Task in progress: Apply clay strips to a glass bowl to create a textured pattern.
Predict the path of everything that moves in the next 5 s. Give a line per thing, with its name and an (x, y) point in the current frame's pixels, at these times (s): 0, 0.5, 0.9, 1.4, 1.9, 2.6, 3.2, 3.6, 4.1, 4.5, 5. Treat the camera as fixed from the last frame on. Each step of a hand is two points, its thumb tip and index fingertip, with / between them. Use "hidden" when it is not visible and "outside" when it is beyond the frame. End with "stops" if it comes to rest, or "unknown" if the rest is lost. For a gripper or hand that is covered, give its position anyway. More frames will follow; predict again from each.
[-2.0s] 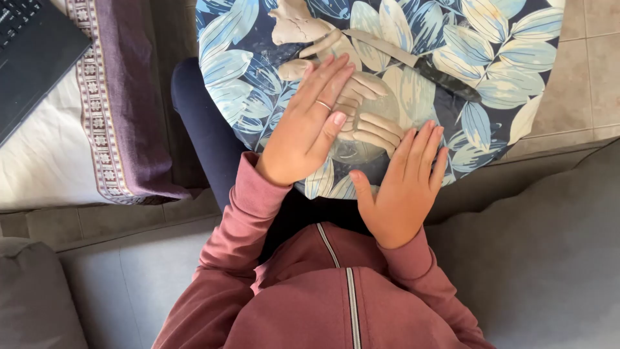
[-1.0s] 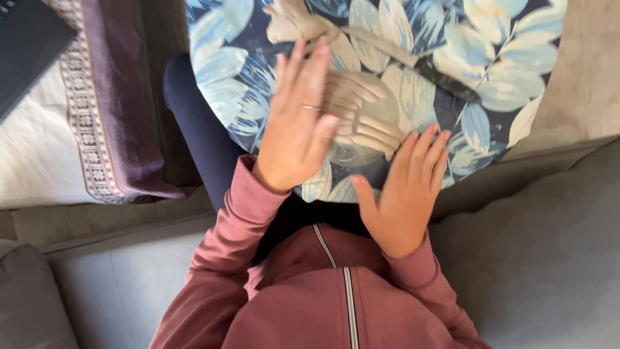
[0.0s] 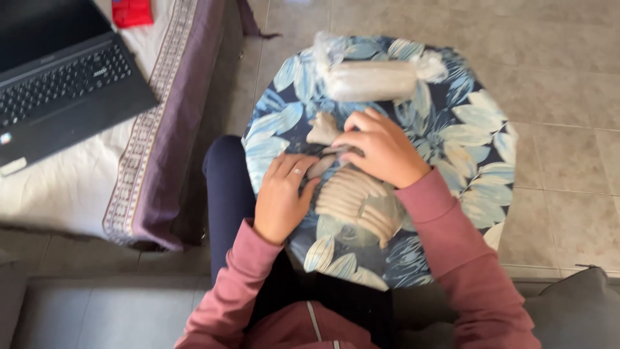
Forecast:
beige clay piece: (321, 166) (306, 151) (344, 100) (366, 133) (375, 129) (377, 136) (378, 135) (378, 135) (369, 139) (370, 142) (371, 151)
short clay strip: (337, 149) (339, 161) (360, 149) hidden hidden hidden hidden hidden hidden hidden hidden
left hand: (319, 182)/(318, 158) (304, 166)/(297, 149) (350, 115)/(346, 89) (357, 151)/(383, 119) (375, 155)/(377, 116) (365, 153)/(372, 120) (355, 147)/(367, 107) (360, 146)/(374, 121) (365, 151)/(370, 116) (365, 149)/(360, 139) (357, 154)/(377, 117)
right hand: (345, 159)/(338, 145) (340, 166)/(340, 161) (347, 151)/(347, 146) (358, 147)/(368, 144) (360, 140)/(368, 115) (368, 142)/(370, 128) (365, 146)/(369, 117) (375, 133)/(368, 119) (365, 149)/(368, 115) (358, 157)/(363, 127) (353, 166)/(360, 140)

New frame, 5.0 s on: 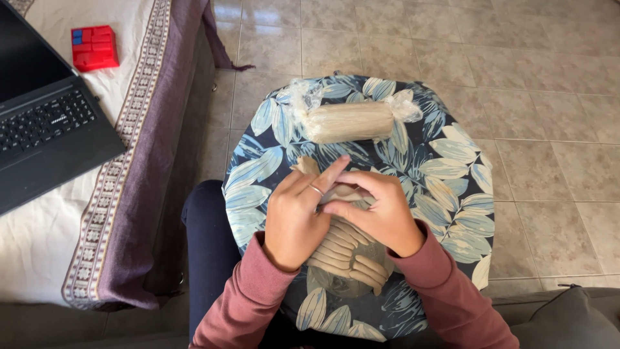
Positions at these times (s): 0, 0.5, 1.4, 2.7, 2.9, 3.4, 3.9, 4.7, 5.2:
beige clay piece: (343, 194) (342, 191) (434, 134) (243, 265) (240, 275) (388, 320) (224, 345) outside (355, 320)
left hand: (329, 195)/(345, 159) (344, 194)/(341, 171) (254, 145)/(296, 136) (230, 237)/(248, 227) (237, 252)/(244, 238) outside/(428, 239) (151, 304)/(159, 188) outside/(259, 222) (318, 237)/(247, 213)
right hand: (326, 207)/(331, 180) (341, 192)/(339, 179) (455, 127)/(418, 116) outside/(253, 267) outside/(274, 254) outside/(272, 278) outside/(237, 336) outside/(292, 276) outside/(314, 246)

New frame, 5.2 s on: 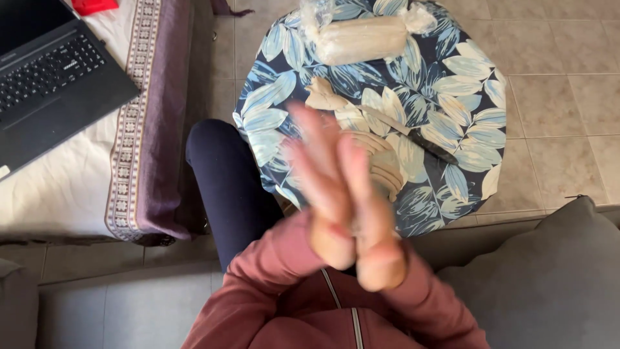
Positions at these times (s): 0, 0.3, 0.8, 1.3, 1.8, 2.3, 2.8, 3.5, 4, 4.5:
beige clay piece: (395, 210) (427, 198) (299, 235) (412, 195) (302, 223) (398, 196) (354, 198) (427, 161) (418, 173) (496, 161)
left hand: (347, 156)/(281, 131) (382, 269)/(434, 168) (200, 212)/(296, 138) (389, 228)/(418, 145) (240, 150)/(319, 76) (380, 225)/(409, 143) (285, 150)/(338, 98) (406, 179)/(407, 153) (398, 172)/(417, 153) (311, 129)/(301, 116)
right hand: (391, 250)/(352, 152) outside (335, 269)/(287, 197) (509, 127)/(538, 38) (331, 246)/(306, 183) (471, 133)/(484, 42) (371, 200)/(359, 167) (528, 164)/(494, 126) (400, 182)/(408, 166) (505, 167)/(486, 154)

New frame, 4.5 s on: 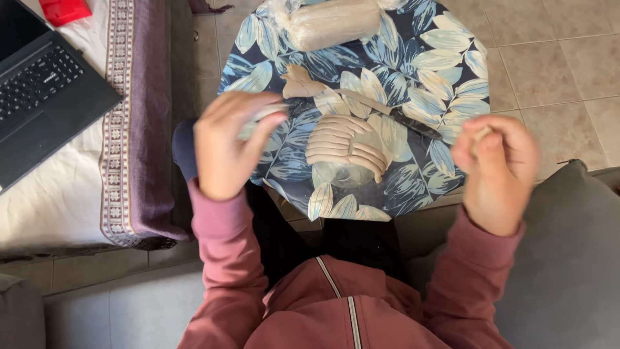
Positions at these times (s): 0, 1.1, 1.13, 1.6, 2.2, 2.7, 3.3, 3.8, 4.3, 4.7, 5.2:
beige clay piece: (482, 135) hidden hidden (369, 172) hidden hidden (364, 159) (365, 209) (306, 207) (342, 200) (353, 177)
small clay offcut: (268, 111) (277, 131) stops
left hand: (291, 118)/(280, 105) (344, 166)/(321, 98) (313, 154)/(320, 85) (359, 221)/(358, 145) (360, 181)/(354, 112) (260, 171)/(248, 105) (353, 177)/(343, 157) (355, 235)/(349, 177) (252, 177)/(282, 80) (368, 262)/(376, 162) (268, 136)/(296, 66)
right hand: (491, 139)/(473, 128) (382, 194)/(342, 110) (371, 212)/(326, 125) (414, 118)/(383, 38) (397, 132)/(357, 84) (353, 157)/(312, 129) (466, 141)/(431, 130) (400, 189)/(364, 114) (361, 237)/(309, 160) (443, 140)/(430, 53) (368, 194)/(301, 137)

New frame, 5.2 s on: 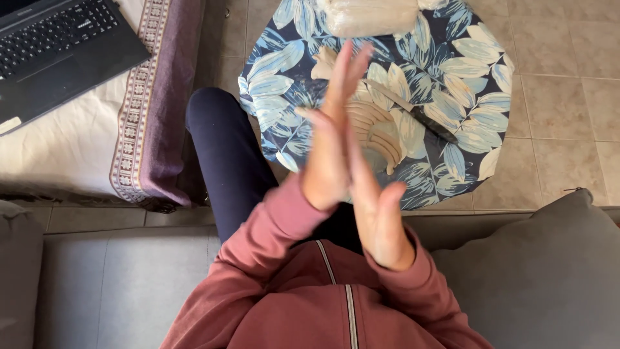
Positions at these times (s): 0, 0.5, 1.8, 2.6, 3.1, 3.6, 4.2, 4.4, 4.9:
beige clay piece: (386, 170) (401, 149) (312, 176) (402, 174) (341, 143) (377, 136) (397, 140) (395, 141) (382, 130)
left hand: (311, 113)/(348, 48) (407, 204)/(408, 127) (286, 157)/(305, 84) (399, 233)/(400, 155) (343, 144)/(321, 89) (361, 134)/(362, 112) (381, 130)/(386, 123) (374, 133)/(384, 123) (380, 158)/(380, 114)
right hand: (406, 188)/(339, 121) (476, 90)/(449, 13) (344, 198)/(314, 118) (473, 128)/(457, 50) (389, 138)/(344, 126) (405, 157)/(403, 138) (415, 162)/(417, 146) (407, 165)/(409, 152) (371, 164)/(377, 130)

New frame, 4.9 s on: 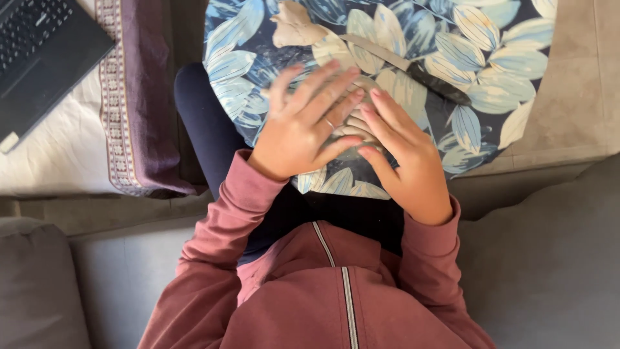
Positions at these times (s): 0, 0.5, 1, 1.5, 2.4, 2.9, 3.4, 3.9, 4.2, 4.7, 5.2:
glass bowl with clay strips: (356, 120) (353, 119) (365, 117) (361, 123) (350, 119) (343, 121) (339, 115) (357, 133) (364, 154) (367, 121) (371, 121)
beige clay piece: (368, 110) (367, 114) (373, 112) (377, 116) (363, 100) (348, 106) (345, 82) (373, 103) (383, 121) (381, 68) (379, 64)
left hand: (369, 143)/(365, 88) (358, 159)/(374, 102) (341, 163)/(377, 102) (349, 167)/(382, 98) (338, 176)/(358, 67) (329, 163)/(344, 82) (322, 162)/(326, 65) (334, 183)/(350, 91) (344, 183)/(353, 98) (356, 88)/(377, 46) (378, 81)/(393, 61)
right hand: (358, 151)/(361, 111) (351, 166)/(381, 97) (349, 165)/(384, 95) (342, 170)/(400, 92) (328, 166)/(369, 77) (317, 164)/(354, 91) (319, 151)/(366, 88) (386, 133)/(397, 110) (376, 124)/(382, 110) (369, 75)/outside (447, 56)/outside

